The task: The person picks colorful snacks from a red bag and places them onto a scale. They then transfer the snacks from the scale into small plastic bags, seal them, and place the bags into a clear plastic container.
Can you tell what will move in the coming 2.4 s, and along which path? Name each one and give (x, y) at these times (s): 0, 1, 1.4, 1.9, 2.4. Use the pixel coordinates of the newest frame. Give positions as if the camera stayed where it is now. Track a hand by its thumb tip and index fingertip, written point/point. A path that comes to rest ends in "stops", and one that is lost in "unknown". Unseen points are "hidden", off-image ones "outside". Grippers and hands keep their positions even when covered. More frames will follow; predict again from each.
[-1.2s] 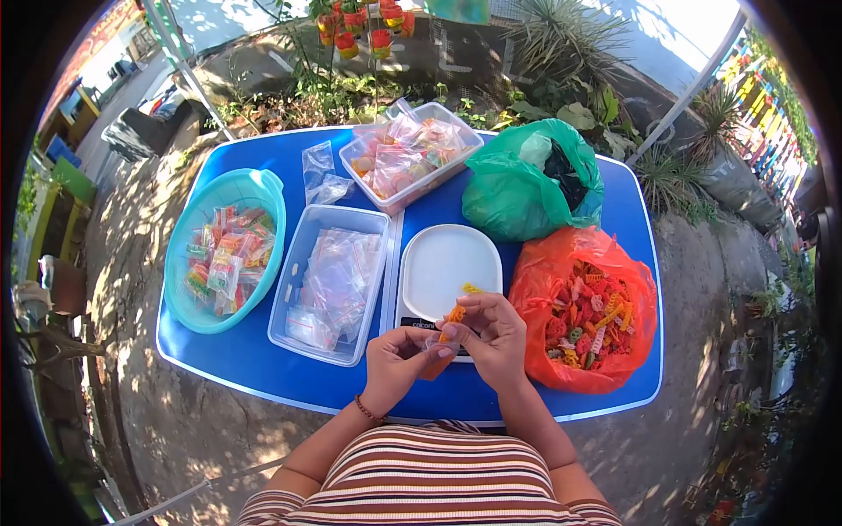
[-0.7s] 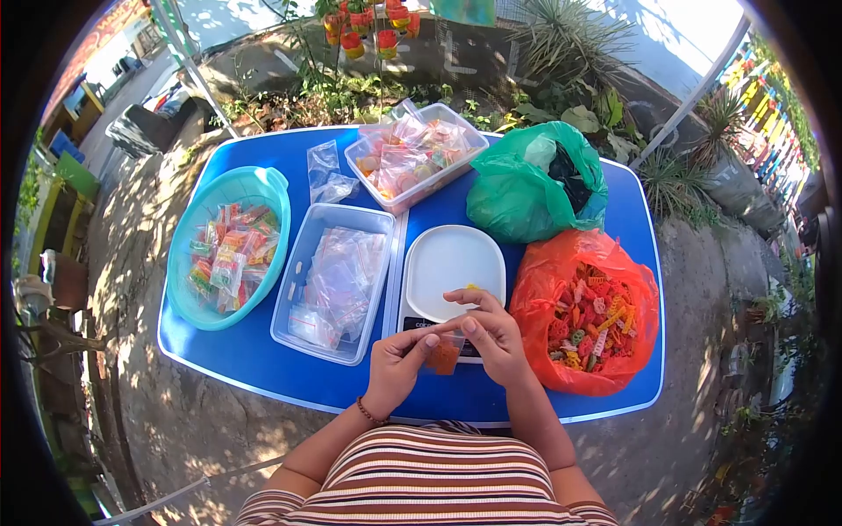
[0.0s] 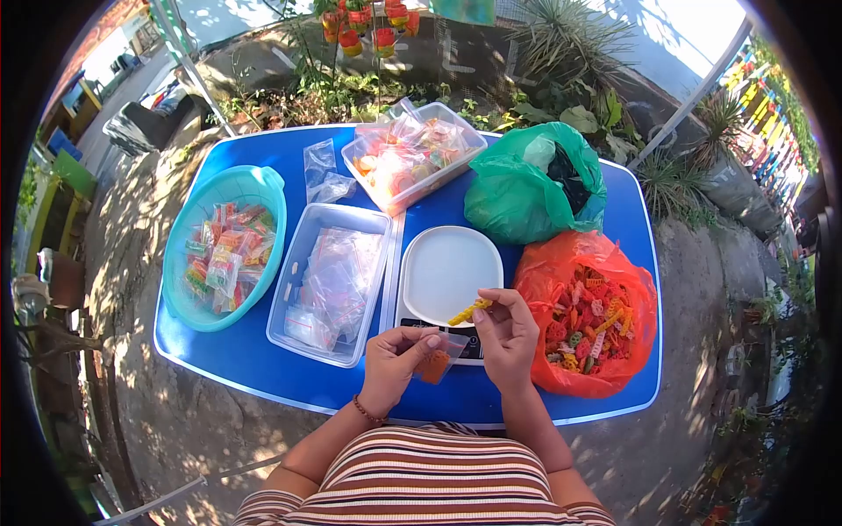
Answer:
small clear plastic snack bag: (438, 358) (445, 363) (451, 361) (464, 352) (463, 358)
left hand: (432, 339)/(436, 330) (433, 332)/(446, 333) (441, 344)/(447, 335) (450, 346)/(448, 341) (458, 360)/(458, 354)
right hand: (474, 313)/(477, 291) (448, 351)/(451, 343) (468, 349)/(474, 342) (477, 360)/(482, 353) (470, 361)/(473, 356)

